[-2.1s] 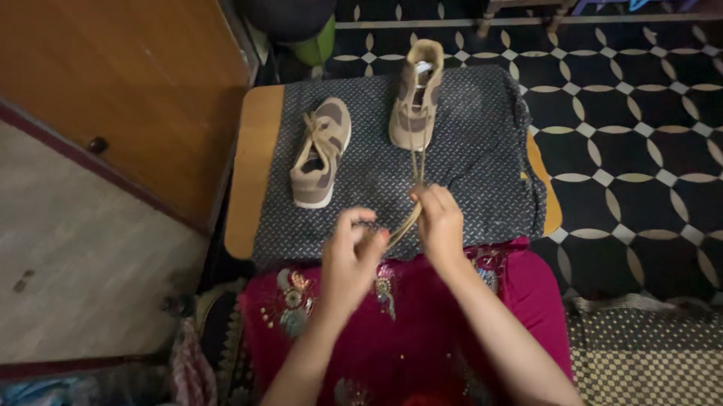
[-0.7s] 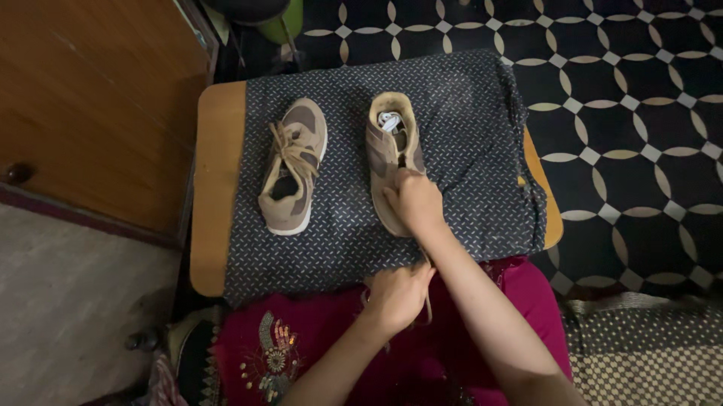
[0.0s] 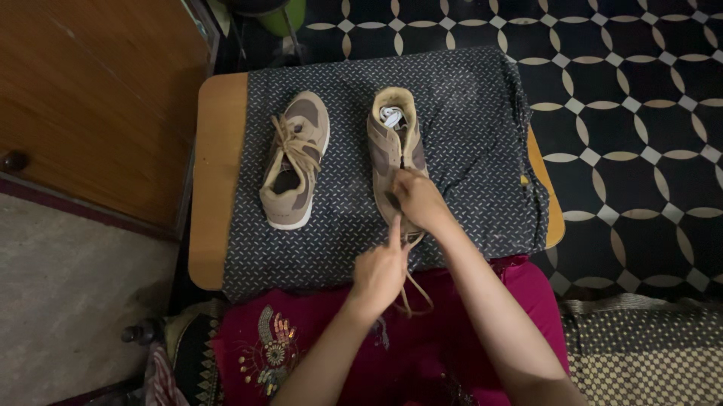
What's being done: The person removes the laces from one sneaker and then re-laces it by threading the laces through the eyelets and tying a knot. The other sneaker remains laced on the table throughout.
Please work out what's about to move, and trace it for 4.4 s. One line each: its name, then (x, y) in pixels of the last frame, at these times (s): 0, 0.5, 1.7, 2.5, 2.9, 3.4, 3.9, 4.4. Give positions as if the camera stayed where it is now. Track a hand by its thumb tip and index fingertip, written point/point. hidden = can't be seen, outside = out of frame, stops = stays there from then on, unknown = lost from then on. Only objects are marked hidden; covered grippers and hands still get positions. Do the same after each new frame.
beige and grey sneaker: (398, 158) (398, 159) (403, 163) (403, 163) (401, 159) (405, 181) stops
tan shoelace: (411, 271) (405, 272) (427, 251) (447, 226) (432, 267) stops
left hand: (407, 249)/(395, 220) (394, 237)/(384, 188) (297, 202)/(300, 190) (401, 202)/(375, 167) (409, 216)/(375, 176) (400, 228)/(380, 190) (401, 201)/(395, 204) (400, 206)/(398, 210)
right hand: (397, 187)/(397, 186) (399, 188)/(401, 186) (534, 207)/(539, 195) (489, 190)/(477, 181) (421, 189)/(433, 178) (419, 208)/(434, 197) (420, 204)/(428, 206) (411, 211)/(416, 210)

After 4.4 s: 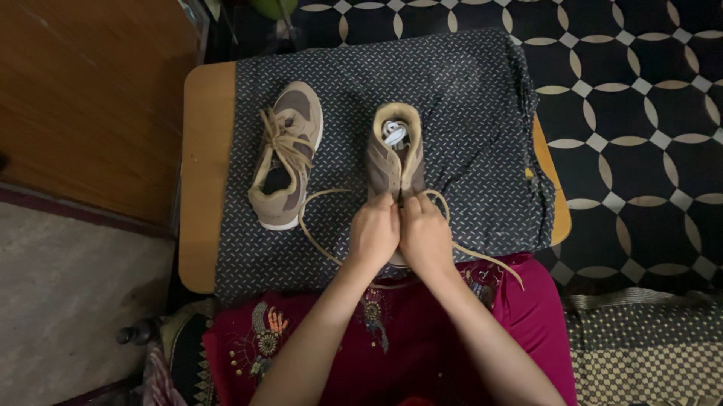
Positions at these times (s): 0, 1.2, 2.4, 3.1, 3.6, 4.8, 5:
tan shoelace: (445, 221) (436, 215) (432, 238) (427, 187) (430, 219) (431, 236) (431, 234)
left hand: (393, 204)/(390, 208) (370, 218)/(377, 178) (402, 220)/(402, 189) (326, 186)/(334, 191) (344, 184)/(350, 184) (407, 201)/(398, 183) (407, 201)/(398, 183)
right hand: (403, 210)/(409, 209) (383, 221)/(395, 212) (486, 192)/(472, 185) (551, 175)/(555, 176) (562, 169)/(538, 162) (424, 191)/(424, 186) (423, 191)/(422, 184)

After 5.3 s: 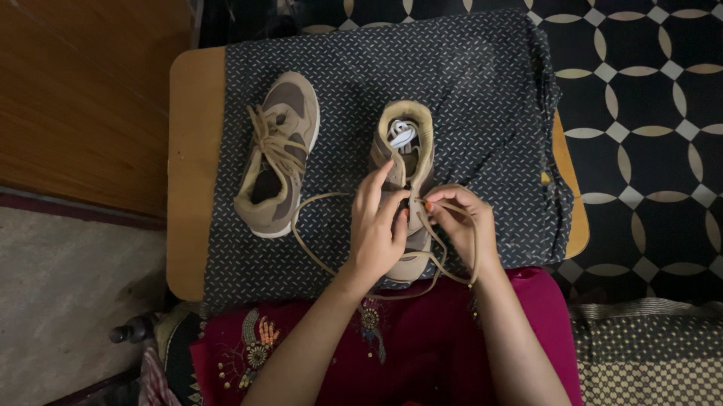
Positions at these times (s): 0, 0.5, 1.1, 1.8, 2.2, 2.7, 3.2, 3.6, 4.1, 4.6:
tan shoelace: (441, 250) (439, 250) (437, 258) (440, 261) (436, 246) (408, 204) (402, 191) (410, 202) (420, 204) (423, 203)
left hand: (404, 213)/(404, 195) (405, 215)/(404, 194) (405, 210)/(405, 196) (407, 204)/(403, 201) (402, 200)/(401, 194) (384, 189)/(381, 189) (412, 220)/(403, 210) (410, 212)/(403, 210) stops
right hand: (429, 206)/(429, 198) (427, 206)/(428, 198) (422, 204)/(425, 196) (427, 208)/(419, 179) (435, 209)/(427, 190) (408, 214)/(416, 197) (414, 195)/(411, 189) (408, 176)/(408, 171) (446, 73)/(439, 75) (490, 47)/(485, 47)

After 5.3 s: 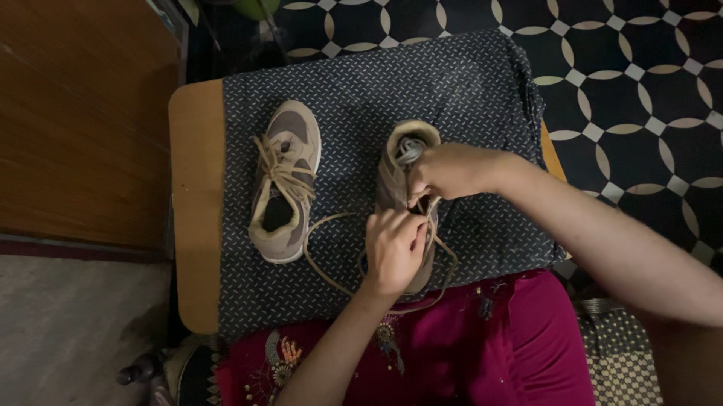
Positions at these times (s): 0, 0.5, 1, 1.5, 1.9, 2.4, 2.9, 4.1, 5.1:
tan shoelace: (434, 231) (432, 225) (436, 215) (434, 235) (434, 238) (437, 234) (433, 228) (436, 233) (434, 226)
left hand: (426, 222)/(422, 221) (426, 223)/(421, 225) (426, 226)/(422, 226) (390, 206)/(389, 202) (419, 221)/(416, 217) (423, 220)/(420, 213) (424, 218)/(419, 223) (429, 214)/(424, 203) (430, 214)/(422, 213)
right hand: (432, 197)/(415, 202) (430, 186)/(416, 186) (500, 43)/(492, 48) (426, 179)/(422, 185) (418, 187)/(408, 186) (431, 201)/(419, 206) (430, 157)/(426, 160) (438, 182)/(419, 187) (426, 157)/(418, 155)

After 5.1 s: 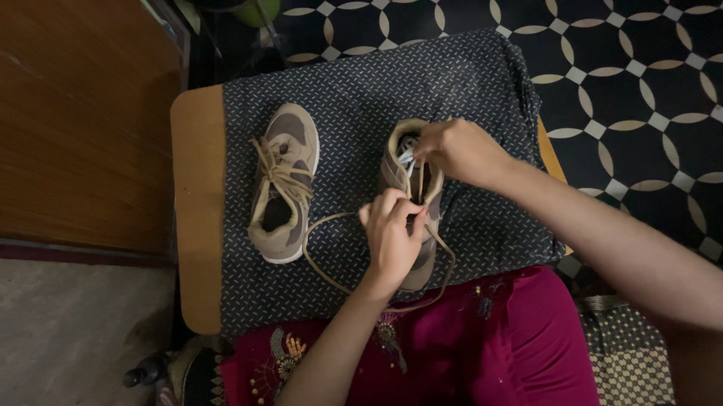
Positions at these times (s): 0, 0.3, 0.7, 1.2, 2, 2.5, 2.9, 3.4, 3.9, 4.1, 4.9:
tan shoelace: (429, 223) (431, 226) (431, 225) (429, 221) (424, 208) (431, 220) (437, 233) stops
left hand: (426, 212)/(418, 211) (425, 210)/(418, 209) (426, 211)/(420, 206) (426, 211)/(421, 206) (393, 201)/(398, 185) (399, 203)/(395, 192) (423, 213)/(417, 205) (407, 206)/(409, 197) (428, 213)/(422, 207) (418, 207)/(410, 197) (439, 228)/(387, 177)
right hand: (421, 155)/(413, 153) (429, 172)/(410, 165) (425, 162)/(416, 172) (407, 140)/(402, 149) (439, 72)/(427, 75) (415, 128)/(411, 116) (426, 188)/(420, 192) (428, 195)/(427, 195) (426, 200)/(430, 189) (423, 205)/(432, 196) (412, 178)/(406, 175)

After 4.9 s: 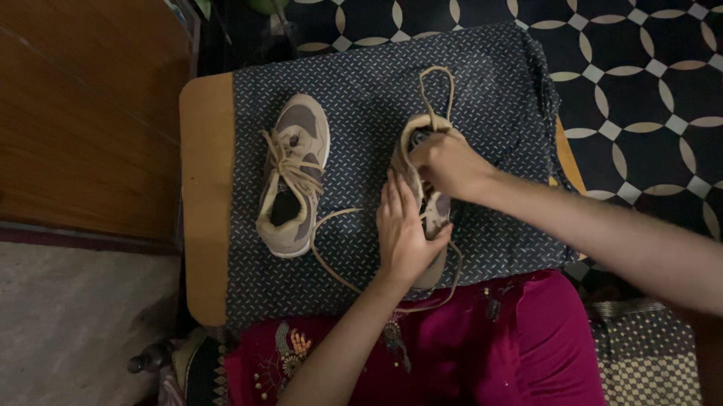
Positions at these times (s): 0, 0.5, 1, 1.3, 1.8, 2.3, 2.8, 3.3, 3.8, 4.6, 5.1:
tan shoelace: (453, 245) (453, 245) (453, 245) (445, 236) (460, 282) (422, 239) (452, 250) (437, 264) (448, 263) (433, 248) (439, 240)
left hand: (449, 226)/(398, 171) (434, 206)/(397, 171) (385, 200)/(383, 176) (379, 200)/(380, 181) (453, 248)/(465, 235) (300, 209)/(304, 203) (438, 302)/(436, 313) (402, 239)/(412, 216) (408, 212)/(405, 204) (398, 212)/(394, 208) (402, 211)/(400, 208)
right hand: (424, 174)/(417, 171) (425, 164)/(420, 163) (434, 178)/(428, 160) (444, 235)/(469, 212) (472, 254)/(457, 234) (520, 251)/(520, 242) (414, 274)/(399, 241) (453, 198)/(443, 196) (486, 191)/(442, 191) (464, 220)/(445, 195) (467, 213)/(448, 199)

